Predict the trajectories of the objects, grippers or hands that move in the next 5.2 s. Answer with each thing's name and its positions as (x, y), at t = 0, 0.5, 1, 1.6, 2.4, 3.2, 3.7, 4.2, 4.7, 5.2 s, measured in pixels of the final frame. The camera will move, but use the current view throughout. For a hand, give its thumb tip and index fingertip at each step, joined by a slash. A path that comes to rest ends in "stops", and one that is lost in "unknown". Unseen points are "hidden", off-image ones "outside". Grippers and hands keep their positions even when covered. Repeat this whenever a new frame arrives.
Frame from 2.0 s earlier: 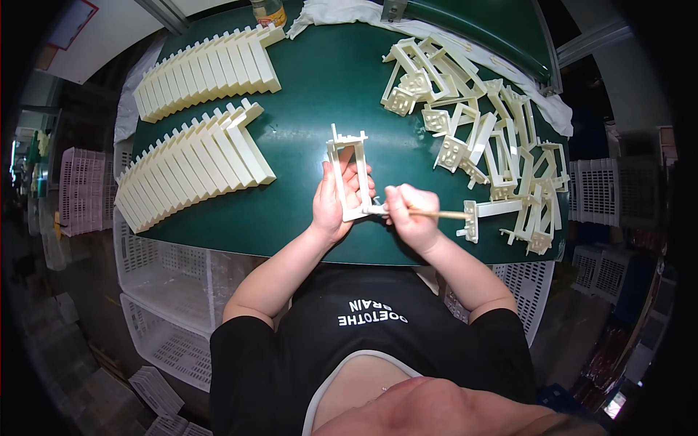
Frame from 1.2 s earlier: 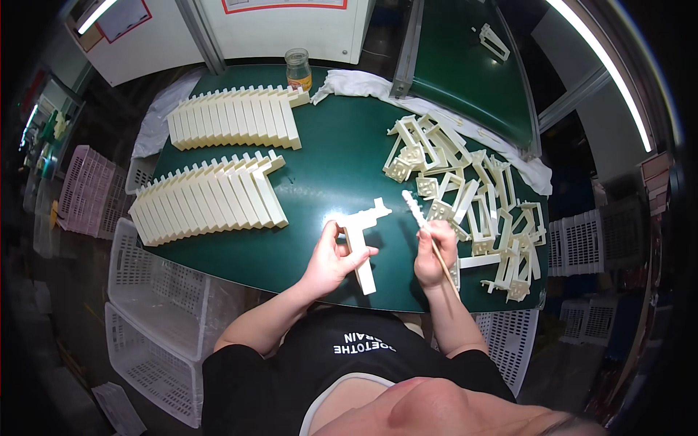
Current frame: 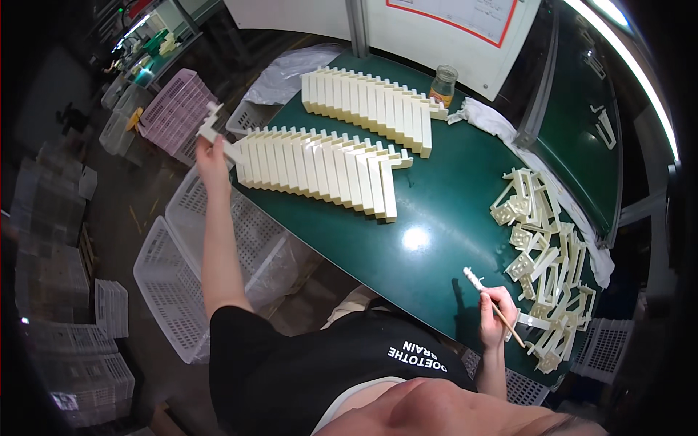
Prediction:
cream plastic frame bracket: (218, 136) (418, 274) (416, 281) (415, 283) (413, 282) (288, 165) (240, 153) (250, 158) (348, 184) (444, 283)
wooden stick with white cloth tip: (493, 306) (477, 301) (460, 305) (454, 301) (454, 297) (499, 307) (505, 318) (501, 312) (484, 298) (485, 318)
left hand: (217, 143)/(213, 138) (418, 256)/(440, 260) (416, 263)/(434, 274) (418, 265)/(437, 274) (419, 266)/(440, 270) (287, 170)/(281, 146) (236, 155)/(236, 157) (250, 158)/(250, 153) (319, 184)/(336, 178) (434, 273)/(447, 268)
right hand: (484, 294)/(485, 295) (487, 294)/(472, 295) (456, 282)/(446, 289) (455, 285)/(444, 295) (453, 278)/(443, 291) (497, 294)/(494, 293) (503, 312)/(504, 309) (505, 333)/(496, 297) (490, 303)/(483, 294) (495, 315)/(481, 314)

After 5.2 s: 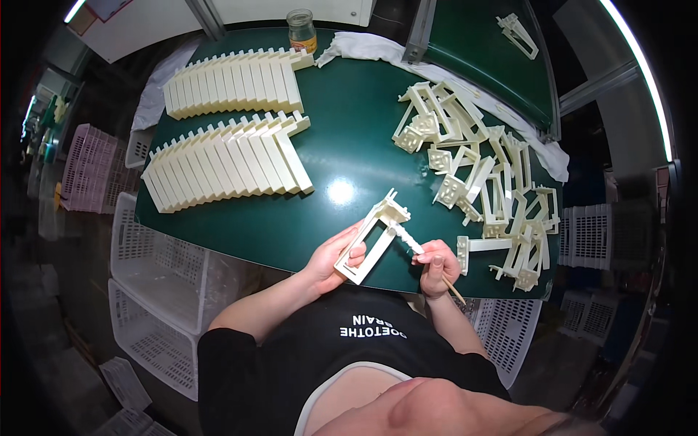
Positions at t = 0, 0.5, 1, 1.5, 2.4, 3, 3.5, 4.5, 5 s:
cream plastic frame bracket: (372, 238) (368, 241) (367, 246) (154, 164) (232, 174) (366, 234) (364, 238) (224, 177) (147, 190)
wooden stick with white cloth tip: (428, 263) (409, 258) (411, 259) (420, 255) (420, 260) (421, 250) (398, 271) (455, 247) (355, 190)
left hand: (355, 231)/(371, 220) (354, 234)/(370, 224) (353, 236)/(372, 225) (155, 193)/(145, 172) (208, 196)/(210, 161) (347, 234)/(364, 232) (345, 235)/(359, 240) (209, 203)/(199, 169) (154, 194)/(144, 188)
right hand: (437, 258)/(423, 259) (406, 246)/(394, 259) (405, 253)/(396, 260) (433, 242)/(419, 259) (435, 254)/(418, 263) (428, 239)/(412, 246) (399, 250)/(392, 264) (461, 252)/(450, 245) (339, 184)/(336, 166)

